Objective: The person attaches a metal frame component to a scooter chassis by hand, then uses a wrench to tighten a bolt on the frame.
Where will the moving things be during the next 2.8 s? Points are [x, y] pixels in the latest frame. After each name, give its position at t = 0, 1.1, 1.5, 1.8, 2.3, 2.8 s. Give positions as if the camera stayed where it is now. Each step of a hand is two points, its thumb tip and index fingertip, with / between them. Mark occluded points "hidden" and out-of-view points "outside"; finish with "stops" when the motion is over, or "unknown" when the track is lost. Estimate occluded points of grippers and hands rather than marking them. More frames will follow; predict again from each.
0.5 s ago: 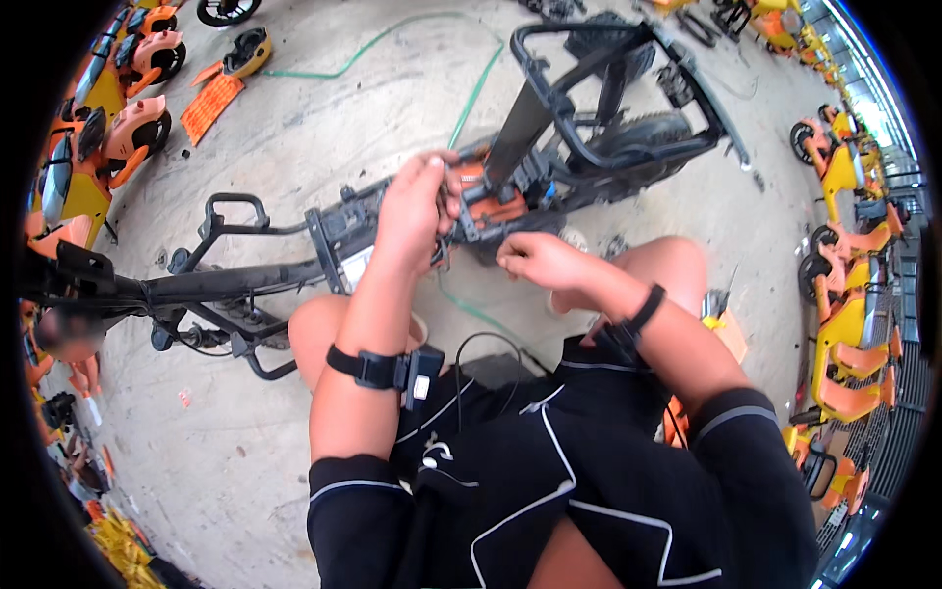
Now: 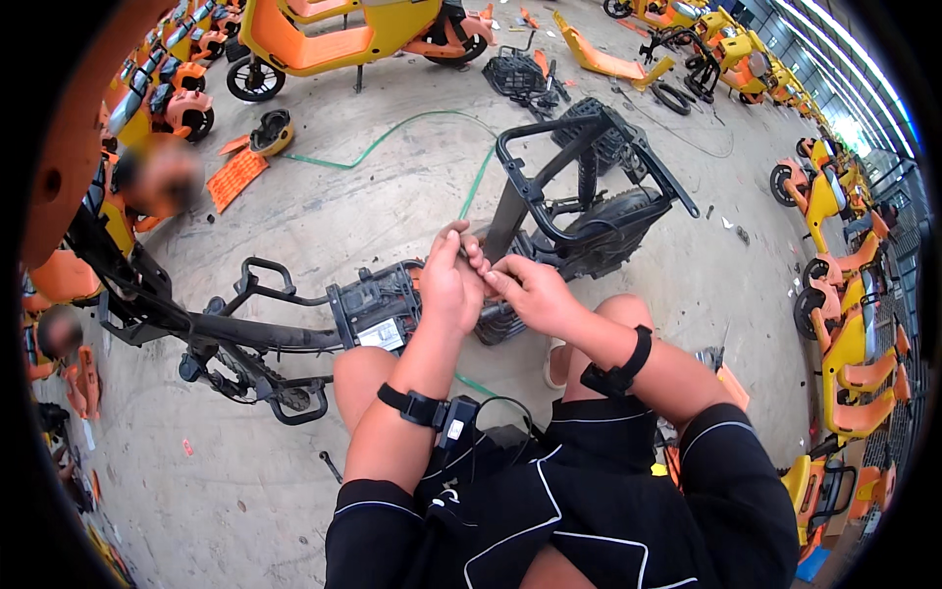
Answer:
small metal bolt: [484, 274] [530, 171] [530, 174] [529, 176] hidden hidden
handful of dark bolts: [467, 253] [443, 242] [448, 238] [446, 234] hidden hidden
left hand: [450, 233]/[464, 224] [434, 221]/[447, 215] stops
right hand: [486, 283]/[494, 285] [539, 176]/[537, 165] [537, 179]/[537, 167] [538, 183]/[540, 172] [534, 180]/[549, 174] [523, 179]/[556, 181]

